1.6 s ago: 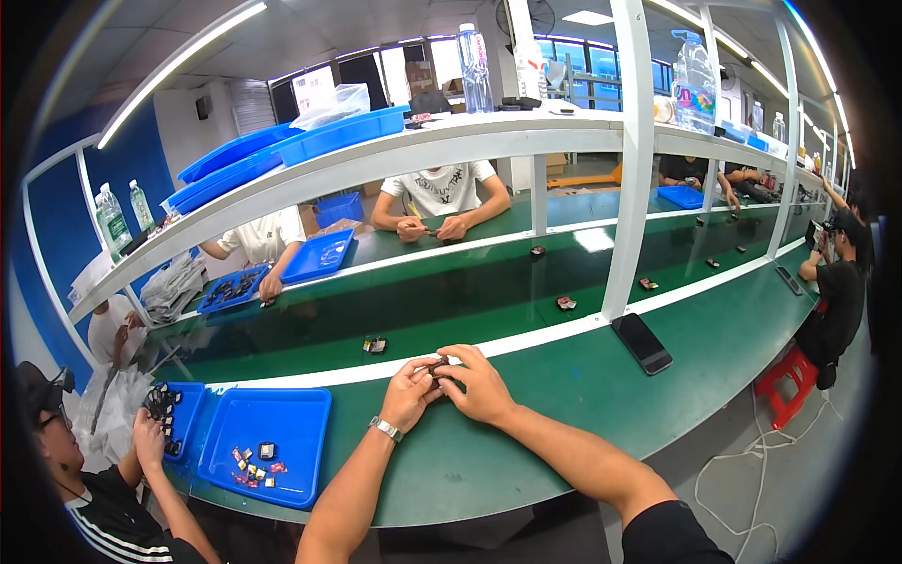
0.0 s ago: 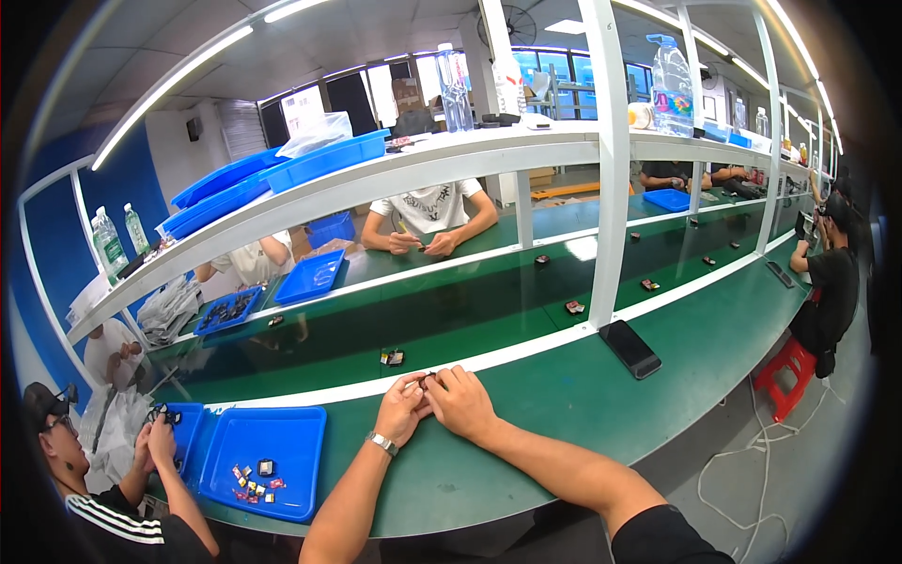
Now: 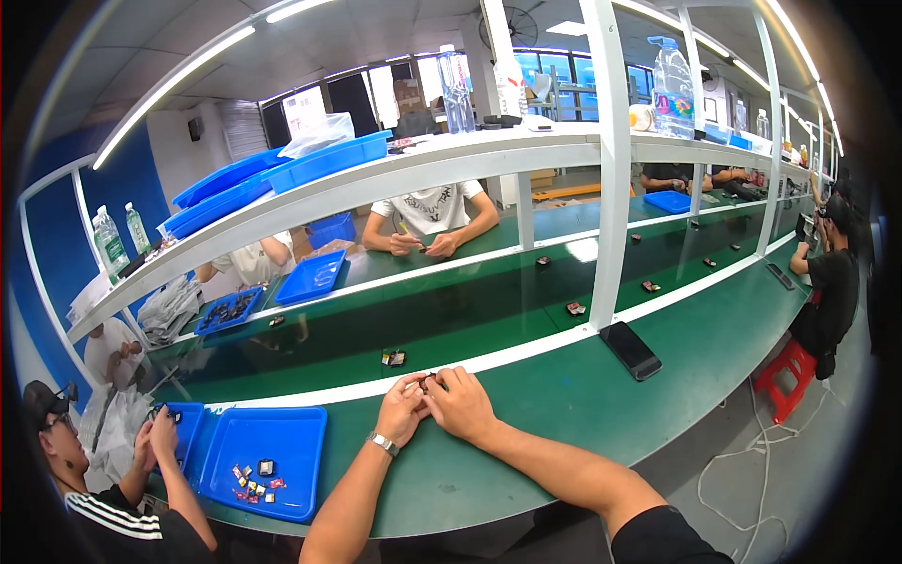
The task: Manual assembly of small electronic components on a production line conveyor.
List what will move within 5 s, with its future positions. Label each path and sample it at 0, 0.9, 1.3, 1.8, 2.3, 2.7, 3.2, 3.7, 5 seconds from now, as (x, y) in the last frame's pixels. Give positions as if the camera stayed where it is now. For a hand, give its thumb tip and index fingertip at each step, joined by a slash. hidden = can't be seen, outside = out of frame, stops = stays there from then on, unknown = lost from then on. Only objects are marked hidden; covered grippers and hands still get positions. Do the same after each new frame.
small black electronic module with battery: (428, 381) (460, 351) (474, 338) stops
small black electronic module with battery: (395, 358) (395, 358) (411, 354) (427, 400) (423, 395) (431, 401) stops
left hand: (423, 390)/(424, 376) (395, 380)/(397, 377) (400, 378)/(400, 375) (412, 382)/(428, 385) (418, 395)/(424, 377) (433, 403)/(440, 385) (435, 409)/(442, 383) (427, 393)/(433, 384) (430, 391)/(430, 385)
right hand: (432, 396)/(431, 385) (431, 360)/(434, 332) (421, 362)/(428, 332) (443, 406)/(427, 366) (435, 399)/(430, 386) (443, 404)/(442, 400) (442, 404)/(443, 403) (438, 404)/(437, 401) (439, 390)/(434, 391)

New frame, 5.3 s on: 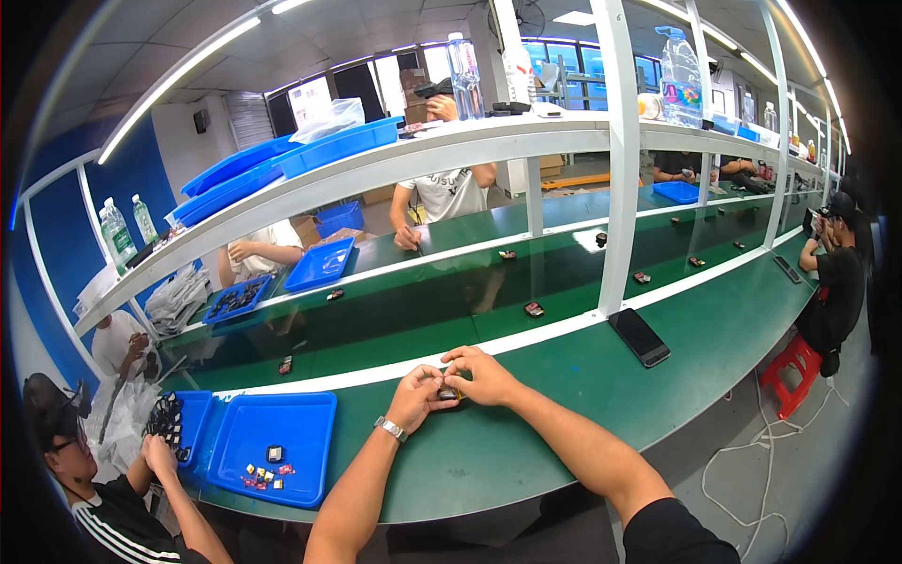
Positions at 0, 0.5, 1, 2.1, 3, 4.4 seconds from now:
small black electronic module with battery: (448, 391) (443, 377) stops

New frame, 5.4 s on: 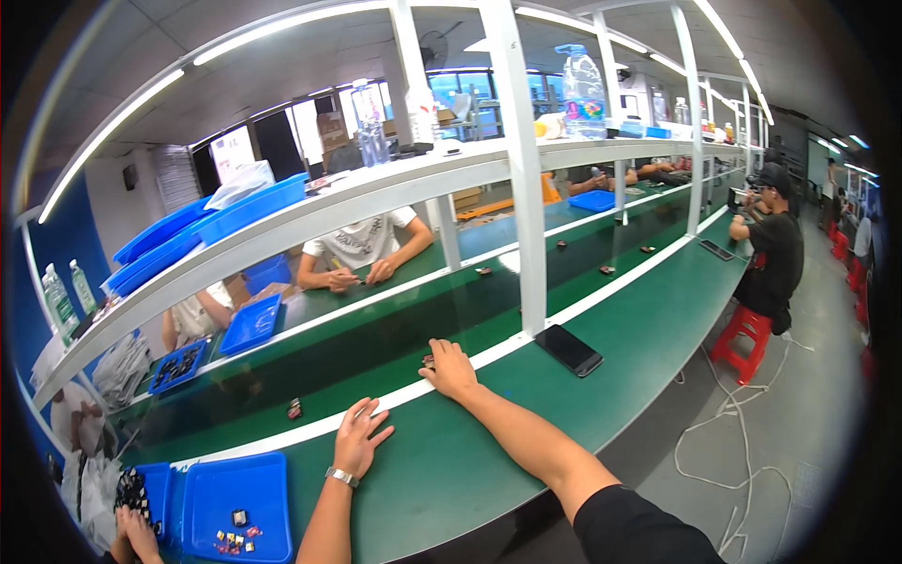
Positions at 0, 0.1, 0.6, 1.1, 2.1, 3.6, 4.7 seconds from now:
small black electronic module with battery: (295, 409) (295, 409) (295, 409) (295, 409) (295, 409) (371, 420) (375, 428)
left hand: (365, 416)/(367, 401) (363, 419)/(365, 404) (375, 422)/(378, 410) (374, 420)/(378, 411) (341, 414)/(342, 412) (372, 424)/(373, 408) (373, 426)/(372, 416)
right hand: (424, 369)/(432, 343) (448, 374)/(452, 352) (570, 344)/(574, 329) (589, 331)/(591, 325) (331, 403)/(344, 389) (389, 427)/(381, 419) (385, 425)/(382, 425)

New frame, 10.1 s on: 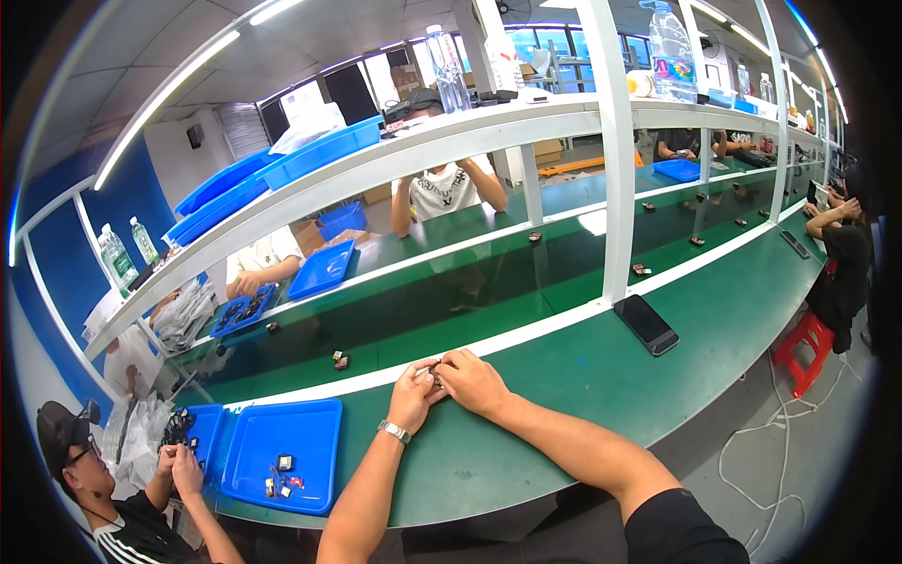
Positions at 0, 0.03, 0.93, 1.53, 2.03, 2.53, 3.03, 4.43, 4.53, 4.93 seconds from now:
small black electronic module with battery: (437, 375) (437, 375) (437, 372) (441, 377) (462, 357) (501, 330) (534, 307) stops
small black electronic module with battery: (341, 361) (341, 361) (341, 361) (341, 361) (341, 361) (341, 361) (361, 356) (420, 373) stops
left hand: (431, 374)/(436, 363) (431, 374)/(435, 363) (434, 374)/(437, 364) (437, 374)/(436, 364) (434, 371)/(431, 357) (421, 366)/(422, 364) (387, 367)/(382, 370) (430, 380)/(438, 363) (431, 379)/(437, 362) (432, 387)/(438, 368)
right hand: (444, 378)/(444, 373) (444, 379)/(444, 373) (444, 377)/(442, 369) (444, 371)/(442, 362) (465, 350)/(464, 338) (488, 304)/(489, 296) (393, 355)/(405, 339) (452, 392)/(446, 382) stops

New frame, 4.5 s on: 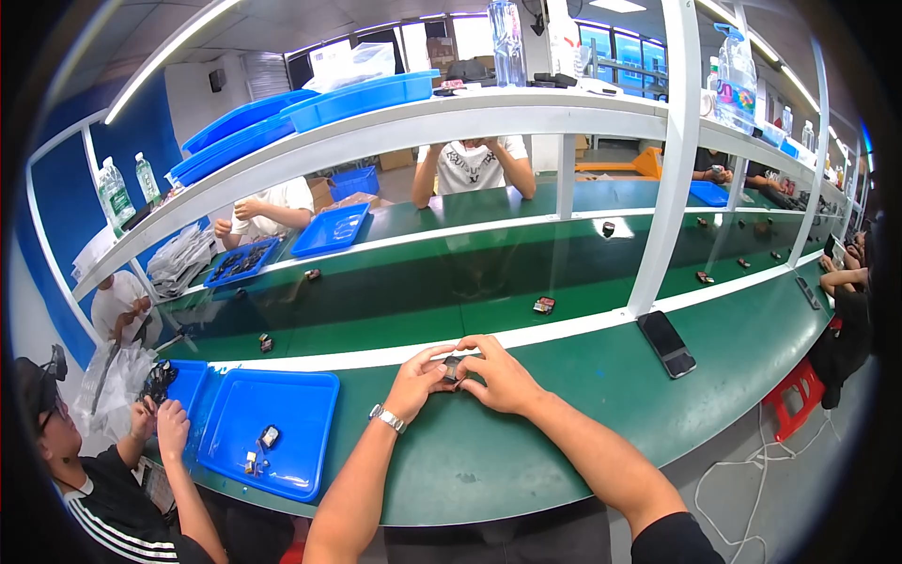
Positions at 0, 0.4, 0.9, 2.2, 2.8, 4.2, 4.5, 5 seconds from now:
small black electronic module with battery: (452, 368) (451, 372) (458, 380) (457, 373) (454, 374) (458, 368) (442, 375) (433, 378)
left hand: (444, 367)/(453, 349) (444, 375)/(453, 355) (452, 385)/(455, 365) (441, 374)/(441, 360) (446, 376)/(449, 362) (447, 372)/(451, 358) stops
right hand: (466, 384)/(464, 376) (462, 385)/(458, 379) (464, 381)/(464, 377) (452, 381)/(450, 374) (456, 383)/(454, 377) (460, 380)/(455, 372) (451, 383)/(446, 375) (458, 375)/(453, 365)

